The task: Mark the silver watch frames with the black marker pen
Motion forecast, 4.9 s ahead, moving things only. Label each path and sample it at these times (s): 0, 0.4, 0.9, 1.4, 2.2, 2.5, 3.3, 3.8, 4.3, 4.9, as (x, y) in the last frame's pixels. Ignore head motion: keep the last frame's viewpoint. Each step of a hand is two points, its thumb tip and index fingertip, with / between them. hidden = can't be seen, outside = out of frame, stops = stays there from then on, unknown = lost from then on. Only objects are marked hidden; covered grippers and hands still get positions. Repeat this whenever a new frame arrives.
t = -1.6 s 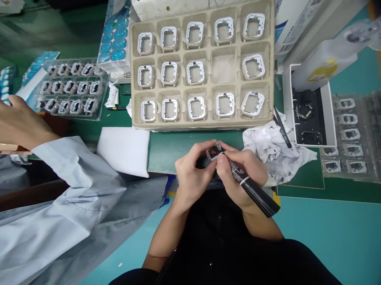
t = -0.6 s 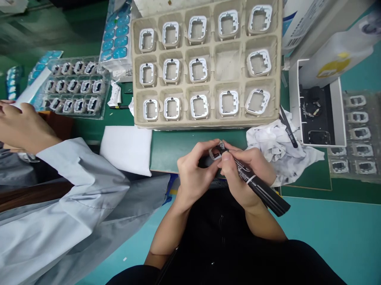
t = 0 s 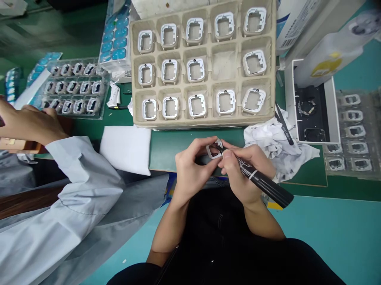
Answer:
black marker pen: (257, 177) (259, 178) (255, 183) (254, 176) (281, 185) (275, 183) (275, 178) (281, 189) (274, 186) (257, 180)
silver watch frame: (214, 150) (214, 149) (209, 149) (214, 149) (206, 150) (221, 55) (222, 58) stops
silver watch frame: (254, 63) (254, 63) (254, 63) (254, 63) (254, 63) (254, 63) (226, 84) (198, 107) (211, 149) (213, 150)
left hand: (224, 153)/(217, 140) (229, 157)/(214, 140) (224, 157)/(209, 144) (225, 156)/(214, 140) (217, 157)/(207, 134) (223, 79)/(222, 42) (256, 46)/(258, 60) (220, 122)/(217, 82) (221, 155)/(212, 137) (221, 157)/(214, 142)
right hand: (222, 152)/(224, 159) (223, 154)/(225, 160) (217, 159)/(221, 160) (220, 153)/(223, 158) (258, 155)/(257, 156) (251, 154)/(250, 155) (251, 149)/(255, 152) (256, 154)/(262, 159) (241, 154)/(244, 159) (222, 157)/(224, 159)

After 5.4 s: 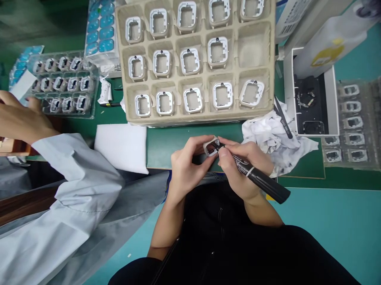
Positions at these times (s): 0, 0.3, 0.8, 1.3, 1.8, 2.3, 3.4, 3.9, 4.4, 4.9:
black marker pen: (253, 173) (252, 173) (251, 174) (250, 174) (249, 176) (250, 173) (258, 180) (256, 176) (267, 177) (277, 178)
silver watch frame: (212, 147) (212, 147) (212, 147) (212, 147) (212, 148) (211, 148) (207, 146) (208, 147) (202, 149) (253, 43)
left hand: (218, 153)/(211, 138) (217, 153)/(213, 139) (218, 154)/(213, 139) (217, 153)/(213, 139) (217, 152)/(212, 140) (224, 156)/(211, 140) (220, 159)/(208, 140) (223, 159)/(209, 139) (216, 154)/(203, 133) (256, 54)/(261, 25)
right hand: (220, 150)/(219, 156) (218, 150)/(218, 154) (218, 150)/(221, 157) (217, 150)/(220, 158) (217, 151)/(220, 157) (217, 150)/(222, 158) (215, 157)/(217, 166) (218, 157)/(223, 158) unknown

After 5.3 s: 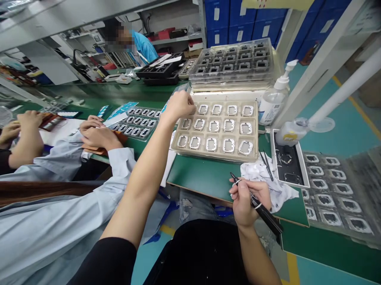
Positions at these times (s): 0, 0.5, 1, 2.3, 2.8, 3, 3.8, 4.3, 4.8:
black marker pen: (257, 204) (258, 206) (259, 207) (243, 199) (243, 198) (238, 201) (242, 198) (246, 199) (248, 199)
silver watch frame: (190, 108) (190, 103) (213, 171) (219, 178) stops
left hand: (194, 109)/(196, 108) (193, 109)/(190, 110) (218, 173)/(215, 166) (223, 183)/(221, 172) (222, 182)/(222, 172) (223, 181)/(223, 173) (224, 182)/(222, 172) (229, 186)/(222, 172) (230, 188)/(222, 172)
right hand: (240, 181)/(241, 186) (241, 181)/(243, 187) (241, 184)/(243, 187) (223, 177)/(223, 181) (224, 177)/(224, 182) (222, 178)/(221, 179) (224, 177)/(224, 183) (225, 179)/(226, 184) (227, 179)/(229, 184)

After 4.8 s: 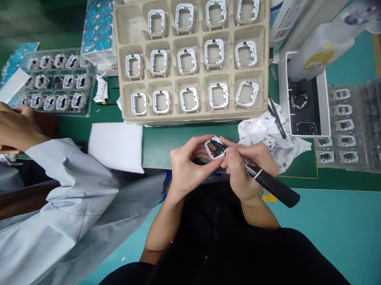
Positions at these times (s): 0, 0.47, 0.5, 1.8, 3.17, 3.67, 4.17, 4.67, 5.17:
black marker pen: (258, 174) (256, 175) (257, 175) (262, 181) (256, 178) (266, 178) (260, 175) (259, 176) (263, 179)
silver watch frame: (215, 148) (214, 147) (214, 147) (211, 145) (214, 148) (122, 46) (133, 20) (132, 23) (131, 26)
silver watch frame: (157, 21) (157, 21) (157, 21) (157, 21) (157, 21) (157, 21) (157, 21) (161, 12) (204, 131)
left hand: (229, 157)/(215, 138) (226, 156)/(215, 138) (227, 157)/(215, 138) (222, 156)/(215, 135) (221, 152)/(218, 135) (141, 61)/(114, 24) (151, 28)/(145, 19) (170, 10)/outside (212, 135)/(208, 123)
right hand: (225, 151)/(228, 156) (223, 150)/(225, 157) (223, 151)/(226, 157) (226, 157)/(228, 162) (224, 152)/(226, 158) (236, 152)/(240, 158) (233, 151)/(236, 153) (233, 151)/(235, 155) (236, 153)/(239, 157)

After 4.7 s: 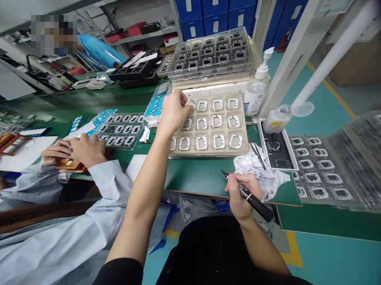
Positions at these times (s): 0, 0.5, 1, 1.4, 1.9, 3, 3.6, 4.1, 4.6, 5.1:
black marker pen: (248, 196) (251, 198) (251, 200) (250, 200) (239, 194) (235, 195) (234, 195) (234, 197) (239, 190) (238, 189)
silver watch frame: (190, 105) (208, 163) (209, 170) (206, 170) (213, 175) stops
left hand: (194, 104)/(184, 103) (214, 165)/(211, 157) (214, 169)/(213, 157) (216, 180)/(208, 162) (217, 179)/(214, 168) (213, 176)/(214, 168) (215, 178)/(213, 169) (214, 178)/(213, 169) (217, 178)/(213, 169) (220, 179)/(213, 169)
right hand: (228, 177)/(230, 180) (230, 178)/(233, 181) (230, 179)/(233, 181) (229, 178)/(231, 181) (217, 177)/(219, 179) (215, 176)/(215, 176) (213, 176)/(213, 178) (213, 178)/(211, 178) (216, 173)/(217, 179) (216, 173)/(218, 179)

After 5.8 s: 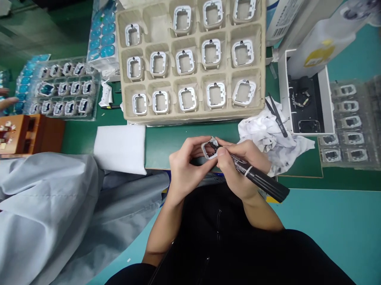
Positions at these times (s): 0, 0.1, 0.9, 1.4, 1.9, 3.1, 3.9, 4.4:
black marker pen: (252, 173) (252, 173) (252, 172) (253, 172) (256, 176) (266, 177) (257, 175) (269, 176)
silver watch frame: (210, 148) (211, 148) (211, 148) (211, 148) (210, 148) (156, 44) (151, 28) (147, 12)
silver watch frame: (182, 18) (182, 18) (182, 18) (182, 18) (182, 18) (182, 18) (188, 21) (197, 140)
left hand: (227, 159)/(213, 140) (226, 158)/(213, 141) (218, 154)/(213, 140) (219, 154)/(213, 141) (225, 159)/(210, 140) (180, 64)/(152, 31) (194, 22)/(191, 11) (218, 151)/(196, 125)
right hand: (216, 150)/(220, 154) (217, 150)/(219, 154) (218, 150)/(220, 154) (218, 149)/(221, 155) (220, 153)/(222, 158) (234, 152)/(240, 151) (229, 152)/(231, 153) (236, 151)/(242, 146)

